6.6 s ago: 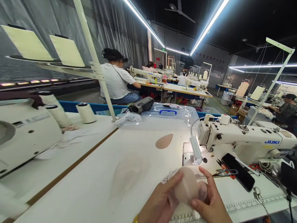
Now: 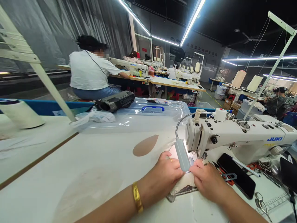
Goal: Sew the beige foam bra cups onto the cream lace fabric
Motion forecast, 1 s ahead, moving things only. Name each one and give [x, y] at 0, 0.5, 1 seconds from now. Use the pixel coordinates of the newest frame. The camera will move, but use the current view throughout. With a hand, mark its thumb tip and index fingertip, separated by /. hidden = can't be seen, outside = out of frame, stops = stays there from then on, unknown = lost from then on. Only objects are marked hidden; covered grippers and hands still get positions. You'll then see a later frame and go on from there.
beige foam bra cup with cream lace: [181, 162] [182, 154] [182, 154]
left hand: [176, 173]/[180, 180] [170, 214]/[172, 214] [90, 219]/[93, 222]

